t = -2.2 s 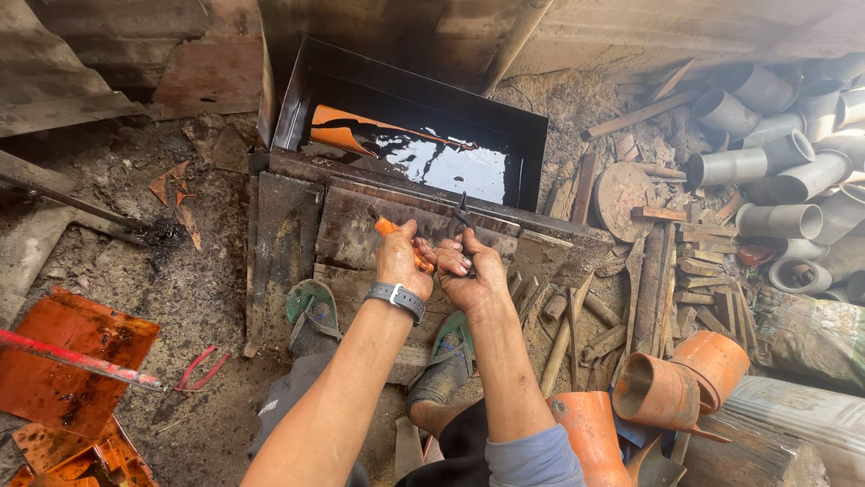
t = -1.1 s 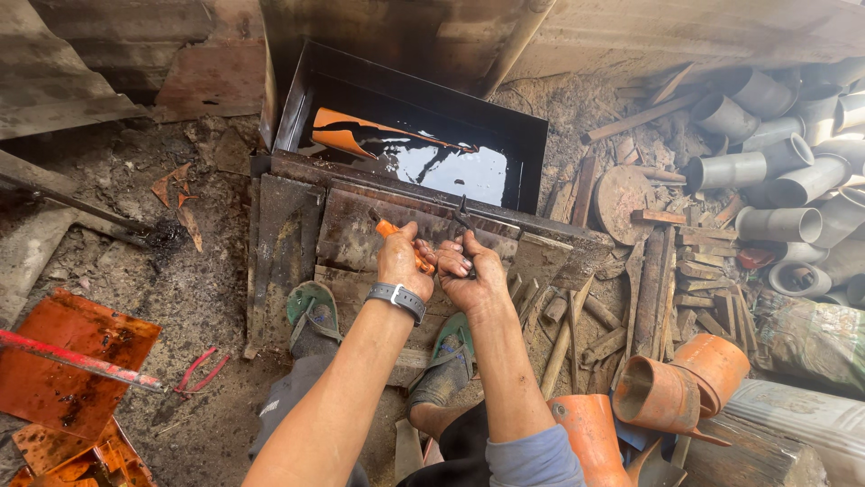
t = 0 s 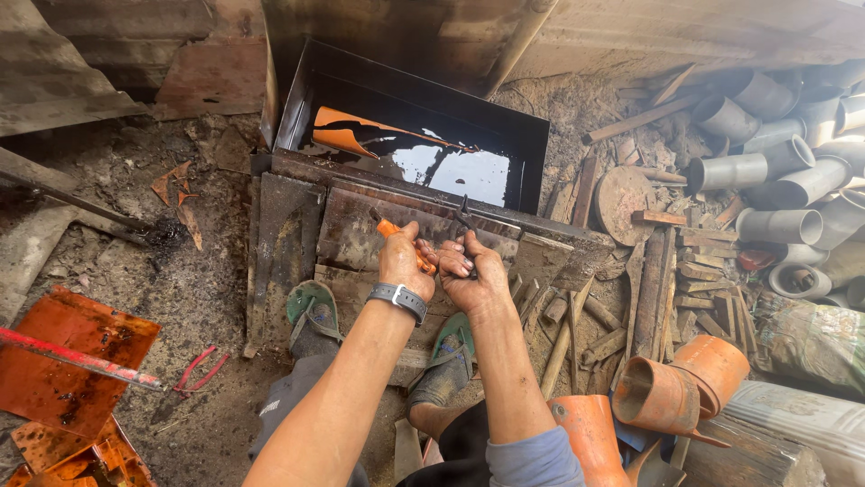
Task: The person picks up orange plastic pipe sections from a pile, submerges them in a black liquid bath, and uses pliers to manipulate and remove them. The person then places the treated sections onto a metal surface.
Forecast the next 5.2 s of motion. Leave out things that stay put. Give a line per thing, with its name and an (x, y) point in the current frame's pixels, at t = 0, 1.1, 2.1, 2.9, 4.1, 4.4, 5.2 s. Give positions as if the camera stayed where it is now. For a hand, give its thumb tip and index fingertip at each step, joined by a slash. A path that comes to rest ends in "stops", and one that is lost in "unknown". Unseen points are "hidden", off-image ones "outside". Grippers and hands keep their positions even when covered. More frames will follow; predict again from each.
black long-nose pliers: (464, 221) (464, 222) (426, 125) (421, 145) (426, 145) (423, 147) (413, 158)
slit orange plastic pipe section: (388, 139) (388, 139) (388, 139) (385, 148) (391, 157) (385, 158) (377, 158)
left hand: (410, 224)/(413, 234) (410, 224)/(413, 236) (412, 216)/(415, 229) (414, 214)/(417, 228) (406, 209)/(410, 221) stops
right hand: (473, 232)/(463, 244) (473, 234)/(464, 245) (443, 139)/(439, 137) (451, 168)/(440, 158) (456, 155)/(447, 152) (453, 163)/(446, 156) (434, 175)/(437, 177)

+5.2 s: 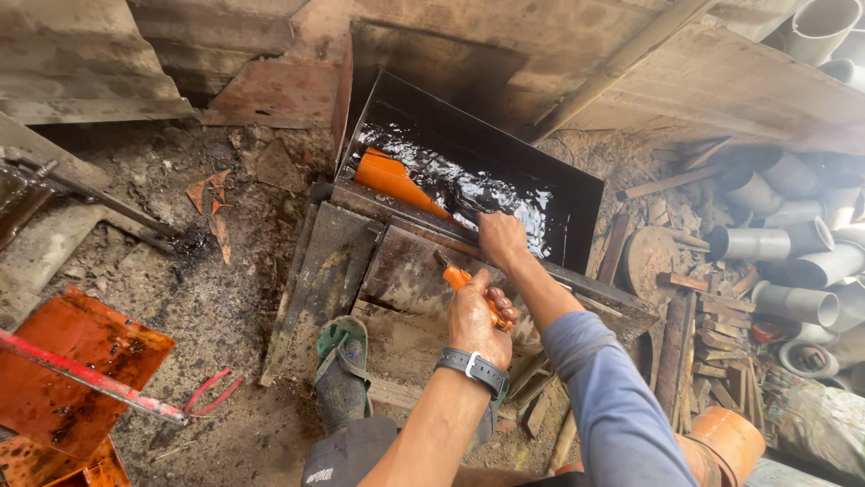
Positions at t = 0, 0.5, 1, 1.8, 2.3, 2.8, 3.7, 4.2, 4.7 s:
black long-nose pliers: (466, 207) (449, 215) (447, 189) (456, 168) (462, 189) (475, 162) (472, 196) (466, 199) (463, 196)
slit orange plastic pipe section: (432, 202) (436, 209) (442, 196) (453, 184) (451, 179) (448, 176) (457, 201) stops
right hand: (486, 227)/(488, 229) (491, 230)/(472, 218) (475, 210)/(476, 210) (478, 189)/(477, 190) (490, 215)/(483, 206) (494, 184)/(491, 184) (500, 222)/(501, 221) (498, 224)/(500, 221) (490, 211)/(492, 213)

